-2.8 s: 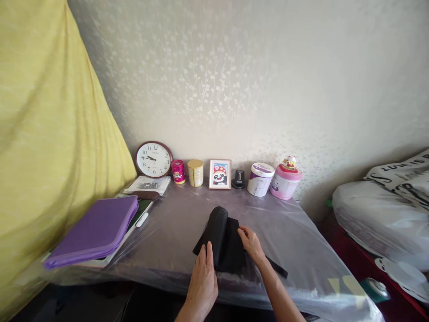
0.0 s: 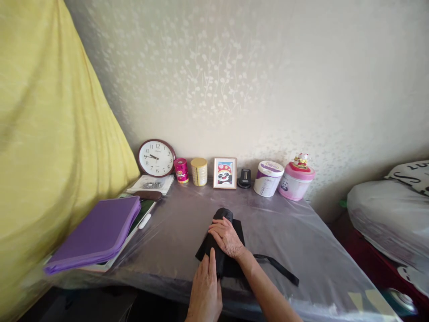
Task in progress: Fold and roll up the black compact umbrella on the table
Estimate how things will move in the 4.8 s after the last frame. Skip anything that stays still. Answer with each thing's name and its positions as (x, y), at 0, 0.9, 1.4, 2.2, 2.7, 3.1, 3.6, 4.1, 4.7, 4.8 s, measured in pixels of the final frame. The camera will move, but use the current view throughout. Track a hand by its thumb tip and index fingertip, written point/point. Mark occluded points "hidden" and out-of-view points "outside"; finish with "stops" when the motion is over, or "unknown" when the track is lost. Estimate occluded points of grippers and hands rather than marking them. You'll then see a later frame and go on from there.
right hand: (213, 232)/(207, 234) (244, 226)/(240, 227) (233, 234)/(233, 227) (220, 233)/(222, 222) (220, 232)/(217, 225) (218, 234)/(214, 226) (217, 241)/(210, 233) (217, 213)/(212, 210) (232, 219)/(228, 220) (230, 221)/(227, 222)

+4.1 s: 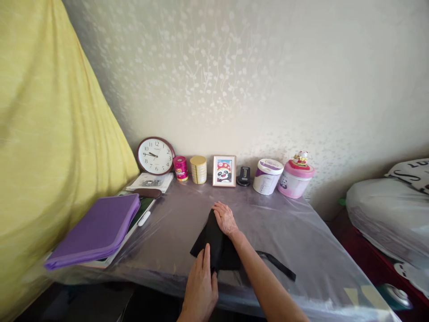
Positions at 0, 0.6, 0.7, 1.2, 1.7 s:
right hand: (216, 211)/(211, 208) (230, 216)/(227, 218) (229, 218)/(226, 219) (227, 225)/(221, 220) (226, 225)/(221, 222)

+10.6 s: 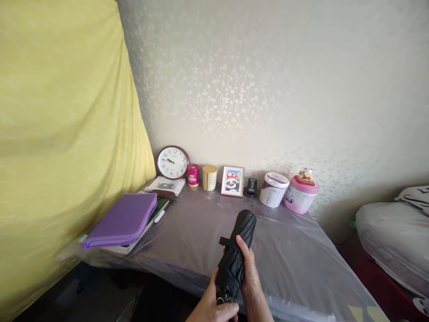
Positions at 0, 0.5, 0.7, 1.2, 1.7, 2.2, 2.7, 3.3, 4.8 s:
black compact umbrella: (235, 255) (235, 253) (236, 246) (230, 245) (229, 244) stops
left hand: (237, 306)/(223, 264) (228, 292)/(217, 249) (228, 275)/(224, 242) (218, 273)/(225, 245) (218, 272)/(227, 247) (218, 272)/(224, 250) (209, 283)/(215, 249) (203, 284)/(217, 250) (203, 281)/(215, 249)
right hand: (239, 239)/(231, 243) (234, 237)/(235, 238) (234, 235)/(238, 236) (231, 239)/(232, 234) (238, 248)/(237, 246) (226, 241)/(225, 241) (238, 232)/(236, 230) (226, 241)/(217, 235) (261, 249)/(258, 247)

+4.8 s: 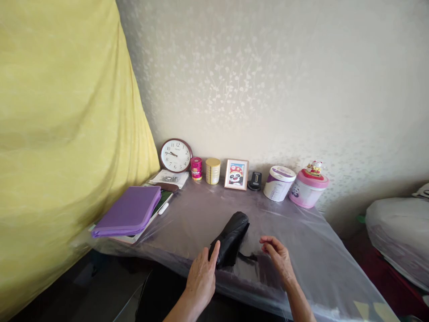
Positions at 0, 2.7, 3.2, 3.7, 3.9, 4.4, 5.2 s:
black compact umbrella: (229, 239) (240, 236) (235, 234) (231, 230) (228, 230) (230, 234) (240, 243)
left hand: (206, 271)/(218, 242) (217, 270)/(207, 284) (224, 265)/(223, 255) (227, 259)/(224, 252) (227, 258)/(223, 249) (226, 258)/(222, 248) (225, 270)/(223, 250)

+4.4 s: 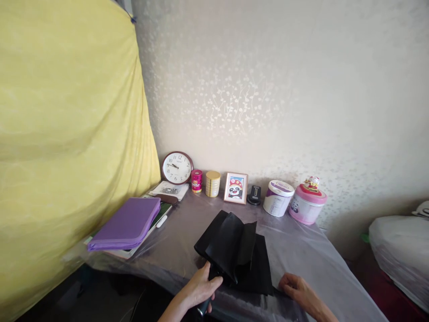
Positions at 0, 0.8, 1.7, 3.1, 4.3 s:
black compact umbrella: (228, 250) (239, 261) (240, 265) (240, 262) (243, 264)
left hand: (224, 277)/(220, 266) (222, 291)/(221, 268) (220, 296)/(217, 264) (225, 304)/(232, 264) (219, 313)/(233, 264)
right hand: (281, 286)/(282, 291) (281, 262)/(277, 261) (252, 244)/(245, 226) (230, 235)/(228, 240) (257, 227)/(256, 227)

